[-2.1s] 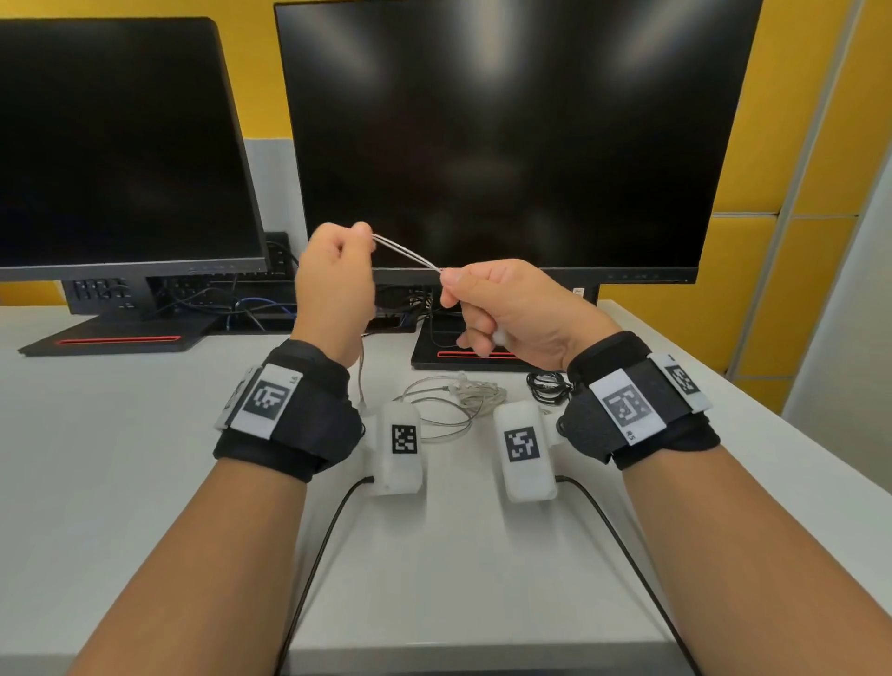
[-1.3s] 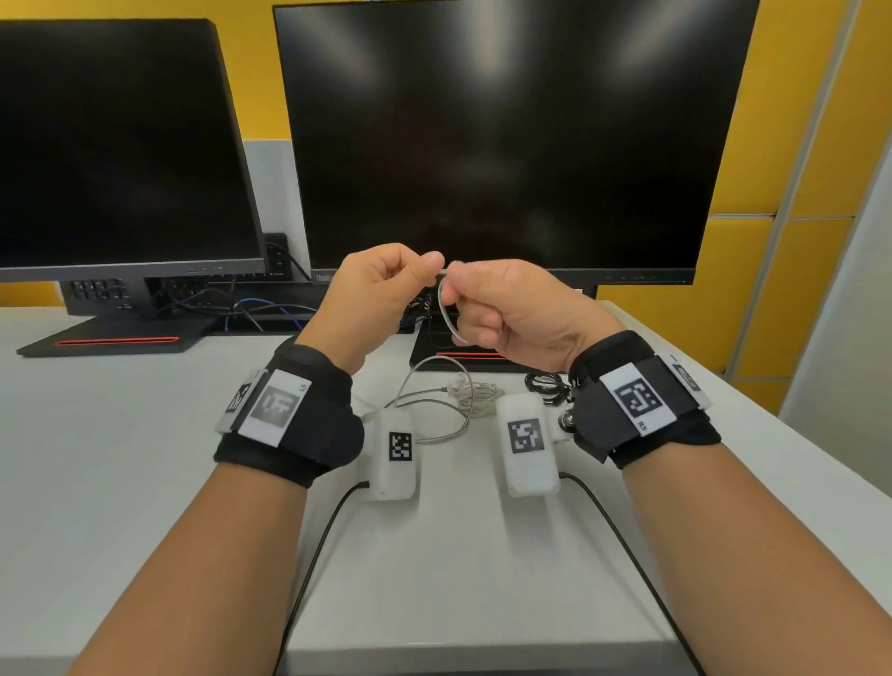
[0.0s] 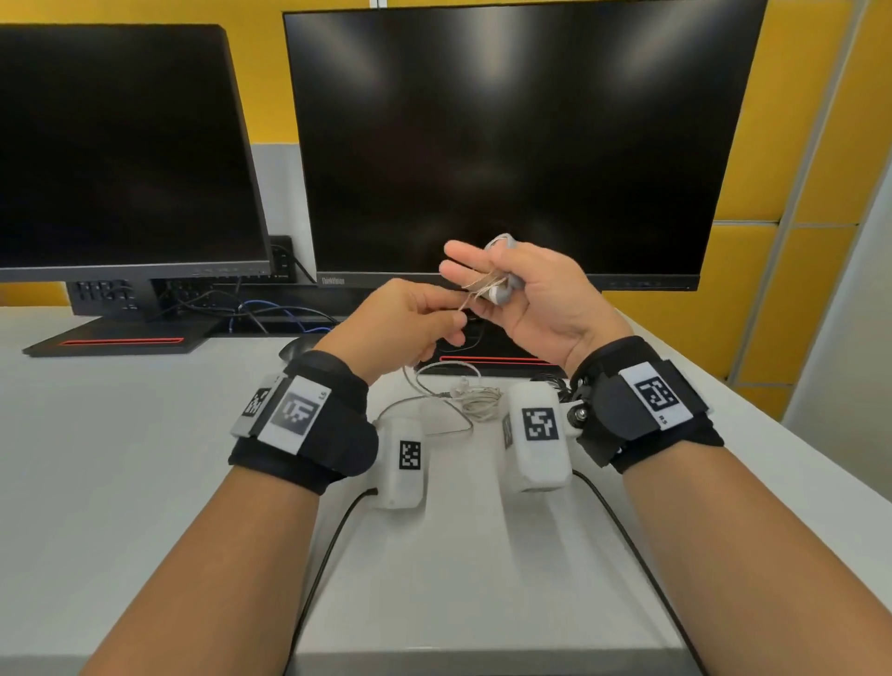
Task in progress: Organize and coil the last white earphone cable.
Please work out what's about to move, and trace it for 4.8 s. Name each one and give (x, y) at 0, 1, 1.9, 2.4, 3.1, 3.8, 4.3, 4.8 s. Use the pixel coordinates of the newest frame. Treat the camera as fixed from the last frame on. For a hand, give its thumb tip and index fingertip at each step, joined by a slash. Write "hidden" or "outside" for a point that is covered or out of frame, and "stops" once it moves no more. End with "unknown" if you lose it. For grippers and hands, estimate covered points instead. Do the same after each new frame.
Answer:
grey-white earphone cable: (491, 283) (471, 310) (469, 300) (477, 300) (451, 296) (482, 256) (454, 286) (456, 280)
left hand: (460, 310)/(479, 304) (456, 271)/(465, 302) (445, 266)/(462, 274) (470, 288)/(489, 305) (415, 244)/(446, 262) (448, 288)/(457, 293) (443, 267)/(459, 275) (465, 306)/(469, 292)
right hand: (485, 248)/(476, 250) (461, 260)/(448, 309) (472, 250)/(461, 298) (468, 263)/(450, 292) (459, 272)/(443, 279) (500, 242)/(482, 241) (469, 271)/(447, 277) (470, 255)/(456, 253)

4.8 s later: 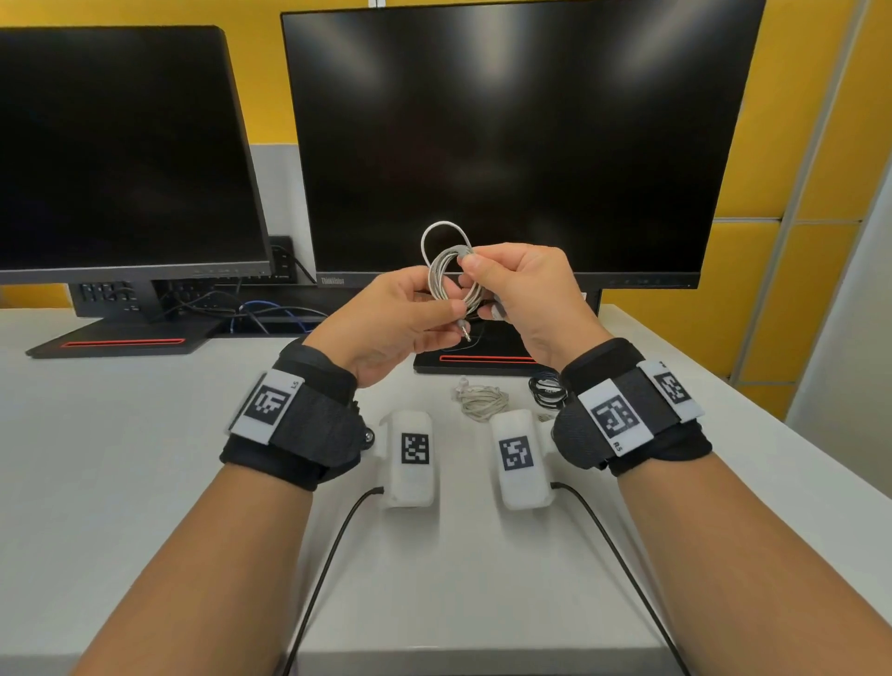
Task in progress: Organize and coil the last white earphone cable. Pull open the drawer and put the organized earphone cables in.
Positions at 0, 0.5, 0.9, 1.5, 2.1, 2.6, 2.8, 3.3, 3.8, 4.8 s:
grey-white earphone cable: (454, 279) (472, 247) (454, 269) (457, 259) (451, 276) (437, 281) (462, 293) (570, 615) outside outside
left hand: (463, 305)/(468, 291) (415, 267)/(417, 265) (462, 275)/(458, 274) (456, 272)/(471, 259) (463, 289)/(463, 289) (465, 293)/(431, 268) (459, 264)/(466, 275) (520, 437)/(547, 436) outside outside
right hand: (468, 254)/(455, 252) (492, 233)/(478, 231) (464, 251)/(448, 252) (473, 249)/(464, 247) (459, 268)/(451, 270) (462, 282)/(451, 278) (483, 298)/(473, 284) (546, 470)/(535, 462) outside outside

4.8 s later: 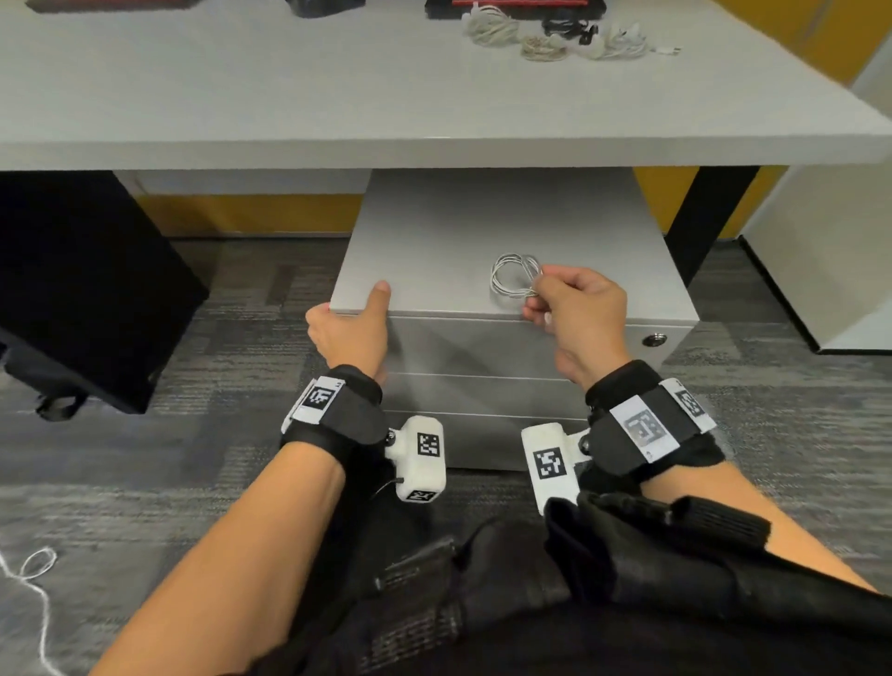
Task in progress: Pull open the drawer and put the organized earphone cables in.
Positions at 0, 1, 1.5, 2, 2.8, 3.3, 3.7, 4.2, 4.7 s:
grey-white earphone cable: (516, 276) (492, 290) (480, 313) (464, 340) (400, 371) (408, 371) stops
white cabinet drawer: (502, 347) (509, 370) (512, 396) (505, 413) (499, 422) (499, 438) (512, 425) stops
left hand: (393, 278)/(344, 302) (395, 298)/(359, 316) (378, 317)/(344, 307) (445, 344)/(409, 280) (348, 323)/(357, 280) (404, 345)/(381, 290) (443, 240)/(423, 234) (546, 48)/(517, 15) (532, 80)/(511, 67)
right hand: (538, 286)/(537, 275) (514, 293)/(512, 283) (499, 311)/(499, 305) (490, 340)/(477, 333) (417, 353)/(416, 373) (447, 340)/(424, 329) (507, 161)/(504, 174) (652, 11)/outside (618, 66)/(624, 34)

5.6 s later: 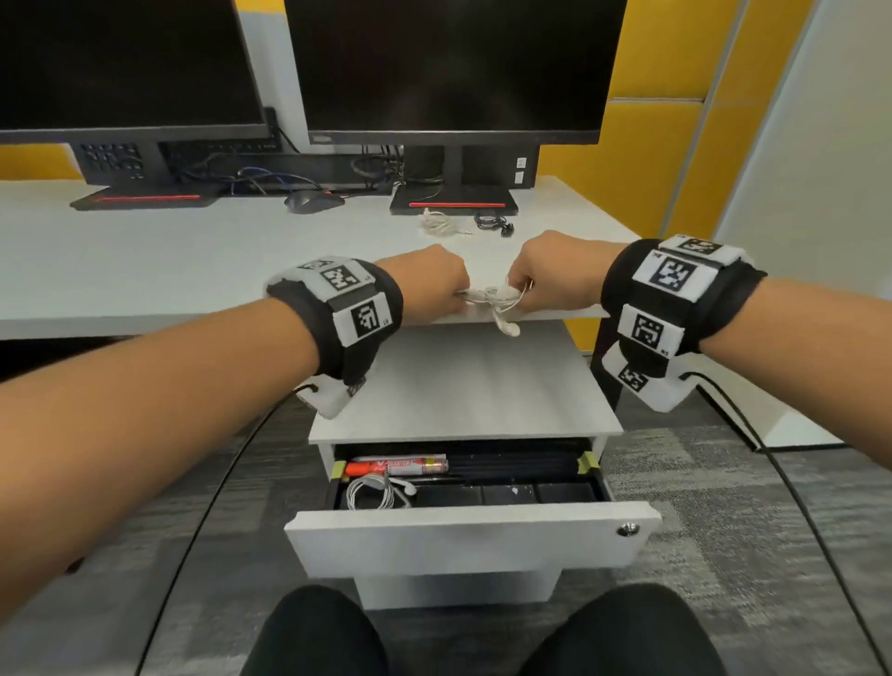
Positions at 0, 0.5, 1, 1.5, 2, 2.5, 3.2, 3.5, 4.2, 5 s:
beige coiled earphones: (478, 298) (447, 468) (451, 497) (445, 498) stops
bright white coiled earphones: (507, 300) (481, 452) (493, 482) (499, 493) (508, 490) stops
off-white coiled earphones: (438, 223) (438, 223) (438, 223) (438, 223) (438, 223) (438, 223) (449, 226) (455, 244) (507, 354) (510, 475)
black coiled earphones: (492, 223) (492, 223) (492, 223) (492, 223) (492, 223) (492, 223) (494, 221) (501, 240) (537, 367) (564, 480)
left hand: (464, 295)/(443, 302) (440, 466)/(416, 470) (429, 481)/(426, 487) (440, 491)/(424, 505) (447, 457)/(458, 451) (451, 239)/(436, 243) (441, 240)/(433, 229) (449, 252)/(429, 250) (503, 362)/(485, 362) (507, 484)/(490, 474)
right hand: (511, 303)/(534, 302) (499, 454)/(517, 451) (508, 472)/(518, 462) (503, 483)/(525, 487) (523, 433)/(508, 454) (534, 241)/(535, 243) (514, 236)/(498, 219) (508, 246)/(508, 237) (557, 366)/(559, 363) (579, 482)/(567, 476)

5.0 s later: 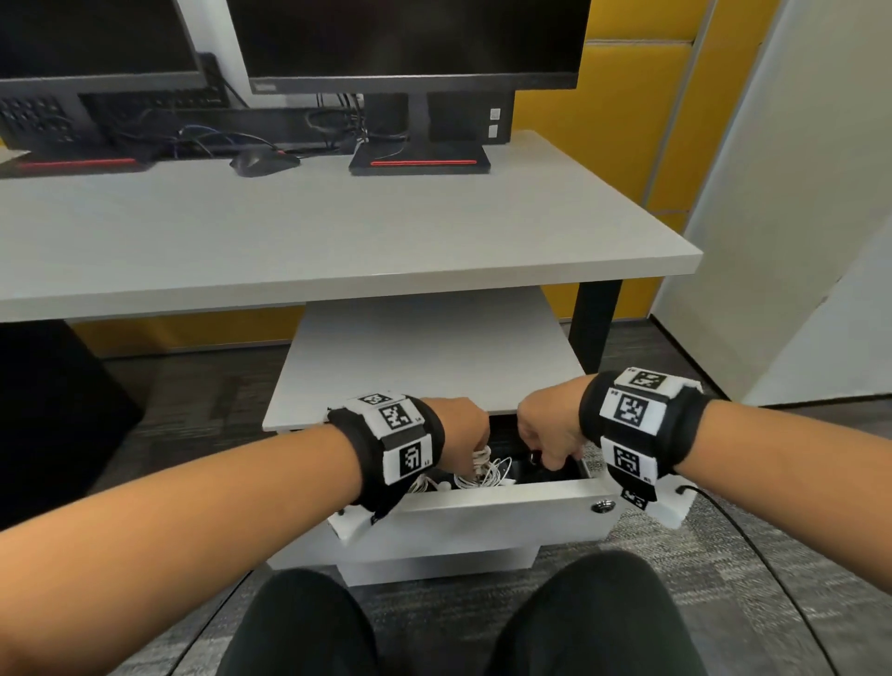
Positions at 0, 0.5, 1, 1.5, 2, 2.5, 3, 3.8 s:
white cabinet drawer: (453, 525) (453, 525) (453, 525) (453, 525) (453, 525) (453, 525) (443, 500) (442, 449)
off-white coiled earphones: (479, 457) (474, 450) (470, 443) (465, 436) (466, 448) (449, 448) (449, 448) hidden
left hand: (477, 467)/(459, 457) (463, 449)/(456, 445) (452, 452)/(484, 428) (436, 459)/(440, 452) (447, 448)/(439, 450) (441, 420)/(449, 384) (419, 527)/(409, 400) (432, 437)/(427, 356)
right hand: (553, 461)/(541, 454) (555, 471)/(561, 475) (545, 472)/(546, 477) (550, 473)/(560, 473) (544, 466)/(546, 475) (482, 458)/(486, 394) (442, 521)/(441, 395) (428, 438)/(434, 357)

